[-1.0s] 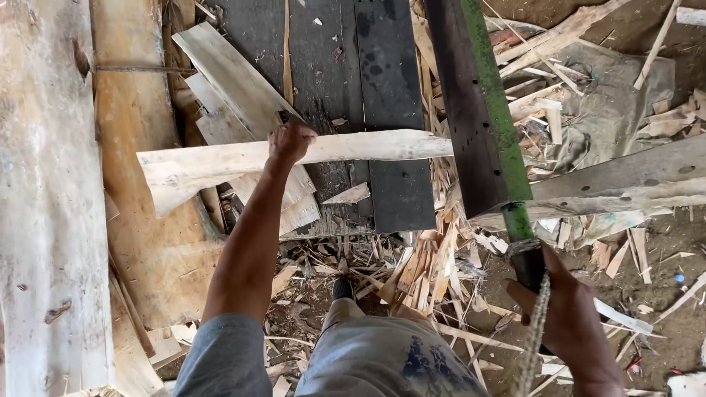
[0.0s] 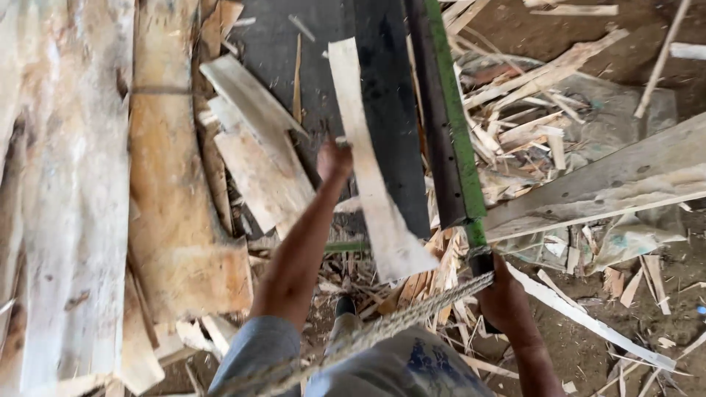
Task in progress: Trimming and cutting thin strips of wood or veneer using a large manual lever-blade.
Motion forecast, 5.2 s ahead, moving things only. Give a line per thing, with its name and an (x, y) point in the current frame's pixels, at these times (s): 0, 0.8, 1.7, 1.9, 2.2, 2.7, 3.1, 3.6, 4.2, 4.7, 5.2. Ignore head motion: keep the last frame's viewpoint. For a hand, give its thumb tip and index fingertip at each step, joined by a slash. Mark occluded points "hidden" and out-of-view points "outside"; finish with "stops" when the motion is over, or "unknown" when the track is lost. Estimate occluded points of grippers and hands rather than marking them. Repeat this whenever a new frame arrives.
long pale veneer strip: (365, 165) (401, 147) (404, 133) (405, 122) (398, 129) (389, 132) (373, 164) (362, 163) (360, 192) (270, 168) (198, 146)
left hand: (350, 147)/(337, 140) (404, 241)/(399, 221) (411, 215)/(397, 186) (410, 216)/(401, 184) (400, 216)/(390, 189) (387, 218)/(387, 209) (373, 264)/(371, 250) (340, 293)/(349, 273) (327, 338)/(324, 327) (314, 283)/(312, 272) (281, 189)/(256, 180)
right hand: (468, 277)/(481, 255) (472, 288)/(485, 249) (472, 274)/(487, 236) (451, 274)/(462, 248) (456, 280)/(469, 253) (466, 281)/(481, 254) (471, 283)/(484, 255) (481, 300)/(464, 278) (377, 204)/(376, 196) (387, 329)/(390, 330) (379, 330)/(381, 319)

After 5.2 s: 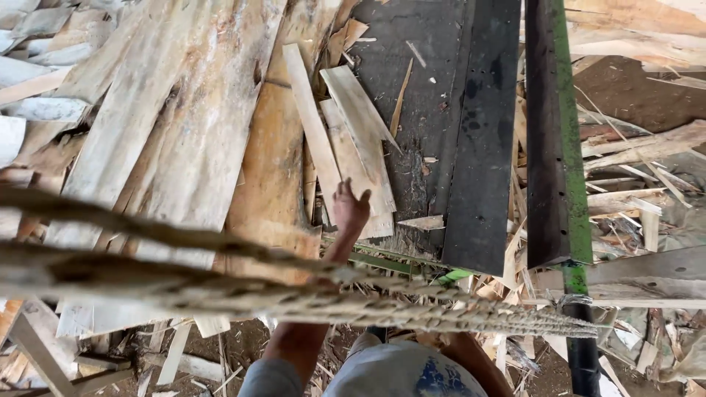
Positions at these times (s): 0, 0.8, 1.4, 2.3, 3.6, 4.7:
green lever blade with black handle: (558, 160) (558, 160) (558, 160) (534, 157) (543, 165) (548, 161)
short veneer piece with notched end: (360, 116) (424, 146) (462, 205) (486, 170) (426, 204) (451, 191)
left hand: (366, 189)/(345, 175) (409, 222)/(412, 221) (444, 240)/(440, 238) (469, 200)/(470, 202) (412, 221)/(393, 203) (446, 174)/(445, 172)
right hand: (429, 350)/(431, 341) (450, 286)/(449, 271) (492, 291)/(487, 284) (532, 323)/(559, 290) (541, 330)/(566, 297) (560, 330)/(588, 286)

